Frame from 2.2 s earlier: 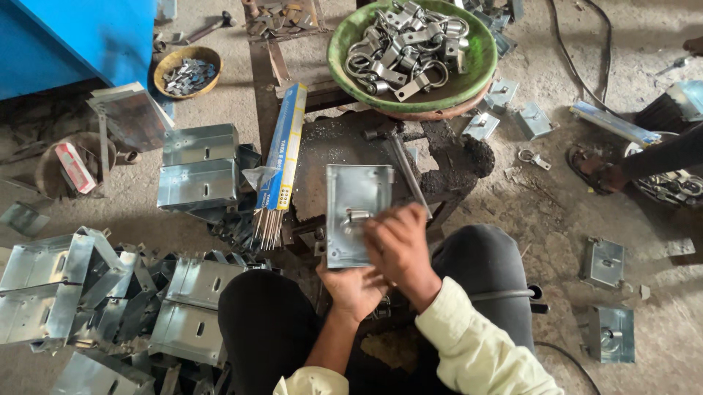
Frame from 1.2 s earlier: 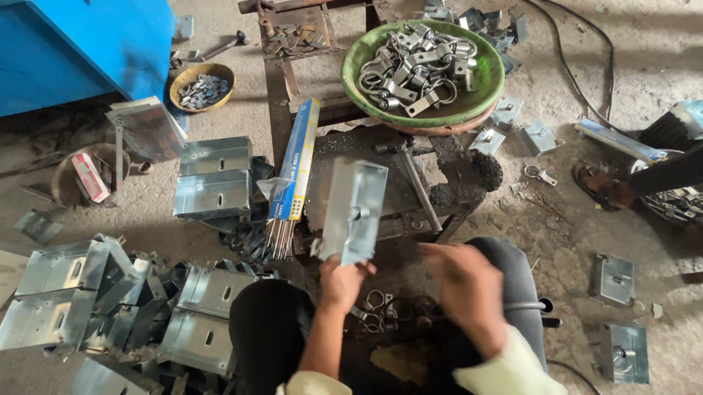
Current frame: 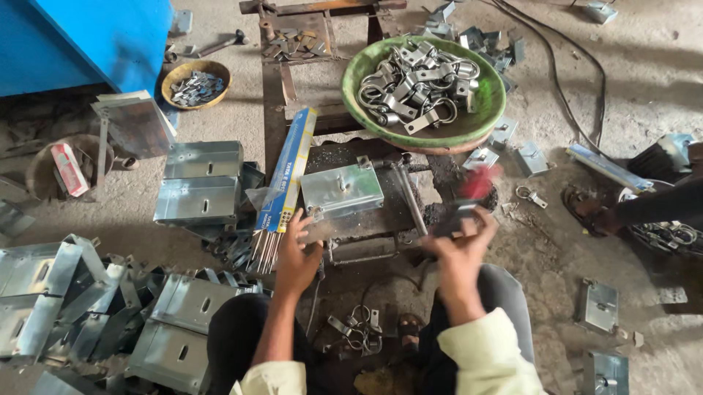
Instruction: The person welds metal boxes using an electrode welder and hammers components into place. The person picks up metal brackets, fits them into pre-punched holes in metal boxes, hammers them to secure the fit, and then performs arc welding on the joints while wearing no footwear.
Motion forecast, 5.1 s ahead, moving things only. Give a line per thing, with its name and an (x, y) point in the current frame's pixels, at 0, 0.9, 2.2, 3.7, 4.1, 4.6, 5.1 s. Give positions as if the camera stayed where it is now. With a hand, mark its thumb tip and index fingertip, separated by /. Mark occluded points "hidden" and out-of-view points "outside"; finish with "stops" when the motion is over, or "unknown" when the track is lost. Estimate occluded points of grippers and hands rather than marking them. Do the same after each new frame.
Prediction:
red and black electrode holder: (466, 205) (401, 219) (392, 224) (419, 209) (411, 212) (407, 210) (403, 211)
left hand: (319, 241)/(296, 207) (288, 231)/(278, 212) (289, 232)/(281, 215) (293, 228)/(286, 213) (289, 231)/(282, 216) (287, 233)/(281, 217) (285, 236)/(278, 220)
right hand: (440, 240)/(478, 211) (378, 255)/(412, 217) (365, 262)/(397, 223) (395, 241)/(423, 210) (387, 246)/(416, 213) stops

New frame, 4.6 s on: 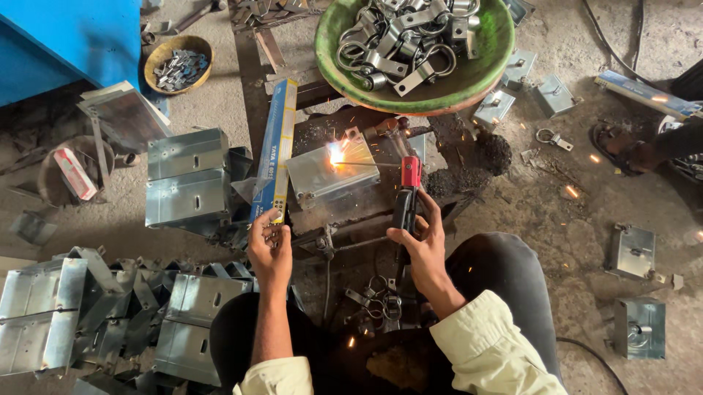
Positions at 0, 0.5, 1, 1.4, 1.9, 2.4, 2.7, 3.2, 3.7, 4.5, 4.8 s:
red and black electrode holder: (406, 197) (401, 200) (311, 279) (222, 312) (176, 319) (188, 306) (201, 295) (200, 297) (202, 321) (548, 343) (532, 322)
left hand: (285, 228)/(275, 212) (283, 231)/(273, 215) (261, 232)/(250, 222) (210, 245)/(205, 238) (212, 241)/(206, 233) (211, 237)/(209, 232) (213, 236)/(209, 231) (216, 235)/(212, 229) (216, 234)/(212, 228) (313, 219)/(278, 167) (312, 222)/(275, 172)
right hand: (391, 234)/(418, 191) (388, 231)/(417, 190) (357, 288)/(356, 248) (325, 295)/(303, 275) (317, 285)/(293, 265) (313, 287)/(287, 262) (314, 281)/(292, 256) (313, 282)/(288, 257) (329, 285)/(306, 269) (578, 301)/(557, 303) (580, 299)/(584, 299)

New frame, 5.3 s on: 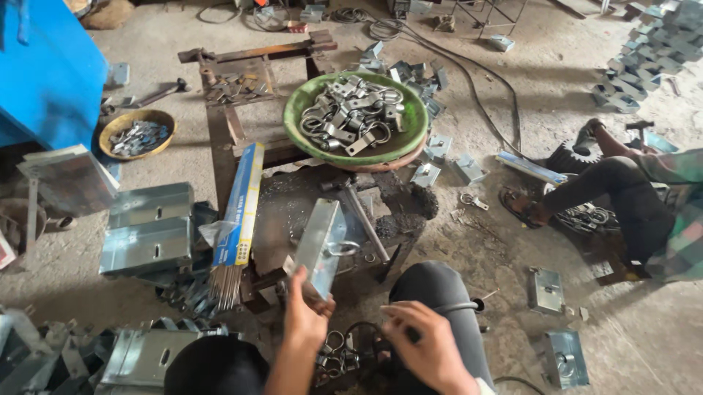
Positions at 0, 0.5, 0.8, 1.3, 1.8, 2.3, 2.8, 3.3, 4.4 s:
galvanized metal box with ring latch: (322, 248) (503, 230) (563, 359) (510, 218) hidden hidden hidden hidden hidden
galvanized metal box with slot: hidden hidden hidden hidden hidden outside outside (58, 376) (308, 231)
left hand: (303, 271)/(308, 273) (440, 318)/(449, 306) (292, 317)/(304, 306) (270, 301)/(284, 293) (240, 327)/(244, 318) outside outside outside (327, 277)/(322, 260)
right hand: (389, 326)/(387, 304) (513, 300)/(517, 286) (546, 351)/(550, 346) (546, 222)/(542, 210) (351, 256)/(344, 248) (321, 376)/(306, 358) (331, 358)/(316, 337) (339, 336)/(330, 313) (354, 276)/(352, 273)

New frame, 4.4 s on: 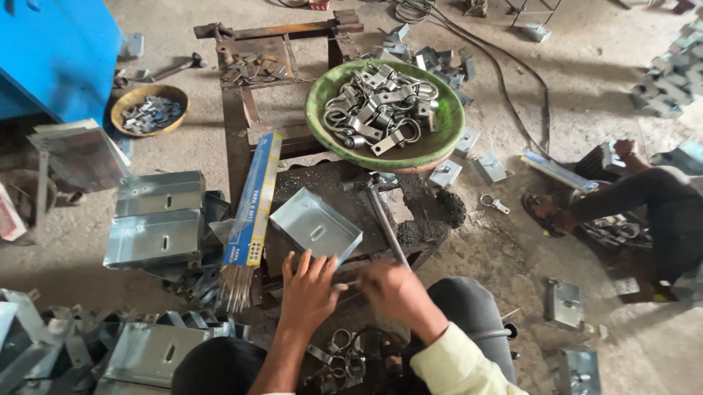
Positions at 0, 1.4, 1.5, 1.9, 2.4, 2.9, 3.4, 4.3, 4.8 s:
galvanized metal box with slot: (316, 228) (314, 272) (314, 274) (317, 268) (317, 268) (331, 266) stops
metal ring latch bracket: hidden (389, 167) (396, 193) (332, 270) (319, 261) (332, 269) (336, 270) (338, 269) (330, 274)
metal-handled hammer: (381, 217) (381, 217) (381, 217) (381, 217) (381, 217) (381, 217) (384, 213) (502, 348) (349, 291)
left hand: (334, 279)/(330, 260) (326, 293)/(319, 279) (330, 293)/(320, 275) (312, 272)/(313, 272) (305, 272)/(315, 270) (348, 295)/(347, 280) (343, 305)/(349, 278) (355, 310)/(352, 290) (352, 311)/(346, 295)
right hand: (364, 281)/(362, 277) (380, 181)/(383, 153) (378, 209)/(381, 186) (332, 282)/(326, 250) (336, 270)/(344, 261) (360, 250)/(355, 239) (389, 246)/(401, 244) (420, 349)/(436, 316) (374, 317)/(371, 275)

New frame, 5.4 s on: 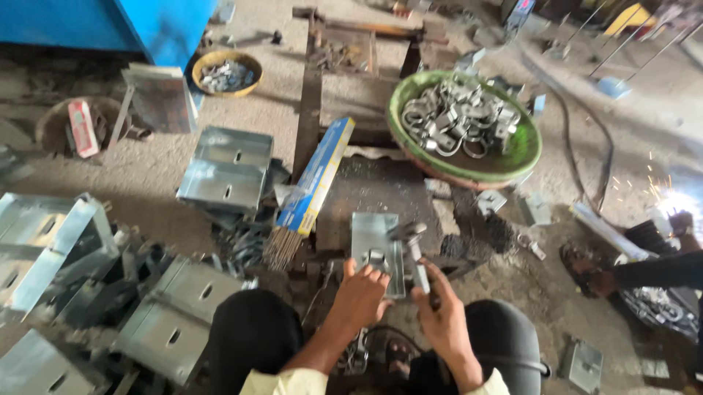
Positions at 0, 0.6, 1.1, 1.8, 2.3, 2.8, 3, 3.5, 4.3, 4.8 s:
red and black electrode holder: (545, 371) (545, 371) (545, 371) (545, 371) (545, 371) (545, 371) (545, 371) (543, 372) (519, 244) (442, 250)
galvanized metal box with slot: (377, 251) (368, 194) (367, 191) (365, 194) (363, 197) (360, 179) (368, 204) (380, 218) (366, 205) (365, 204)
metal ring latch bracket: (376, 261) (374, 217) (371, 216) (367, 215) (369, 217) (372, 215) (373, 214) (376, 212) (366, 196) (364, 195)
metal-handled hammer: (416, 258) (435, 254) (401, 233) (409, 223) (426, 223) (420, 213) stops
left hand: (389, 304)/(384, 283) (380, 155)/(363, 171) (379, 154)/(364, 169) (377, 155)/(360, 167) (376, 156)/(357, 171) (328, 164)/(340, 175) (339, 216)/(347, 213) (370, 215)/(370, 203) (362, 194)/(364, 189) (358, 192)/(361, 190)
right hand: (415, 292)/(423, 261) (423, 286)/(437, 260) (405, 265)/(408, 238) (408, 253)/(411, 233) (414, 238)/(422, 222) (523, 290)/(519, 284) (528, 336)/(528, 332) (495, 323)/(500, 313) (556, 276)/(525, 247) (422, 274)/(447, 250)

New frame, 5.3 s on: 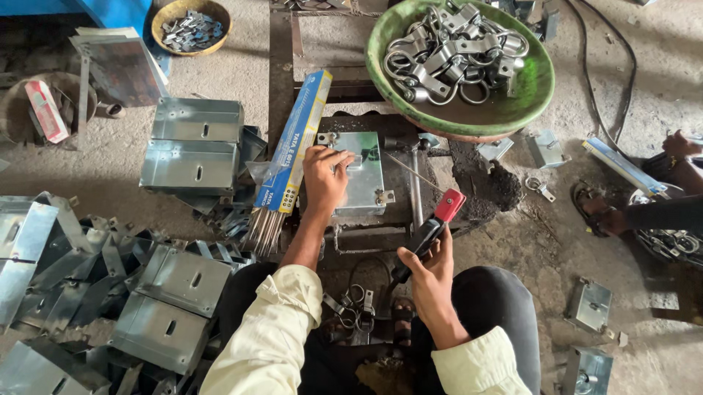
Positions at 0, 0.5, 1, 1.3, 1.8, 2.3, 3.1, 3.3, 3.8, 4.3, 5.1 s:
red and black electrode holder: (431, 230) (419, 228) (418, 227) (416, 226) (413, 226) (414, 222) (411, 220) (410, 215) (577, 280) (547, 355) (597, 391)
metal ring latch bracket: (354, 161) (353, 162) (354, 162) (354, 161) (354, 162) hidden hidden hidden (353, 162) (356, 164) (348, 196)
left hand: (351, 156)/(351, 154) (350, 157)/(350, 155) (351, 157)/(350, 154) (350, 157)/(350, 155) (350, 157)/(349, 154) (346, 160)/(350, 153) (343, 159)/(348, 153) (338, 155)/(336, 145) (347, 158)/(348, 153) (374, 203)/(325, 189) (308, 203)/(347, 203)
right hand: (402, 252)/(436, 217) (388, 252)/(427, 213) (387, 253)/(426, 215) (386, 252)/(426, 214) (384, 251)/(424, 214) (385, 253)/(423, 212) (383, 251)/(421, 210) (382, 249)/(407, 213) (606, 295)/(575, 267) (538, 352)/(535, 350) (444, 276)/(443, 262)

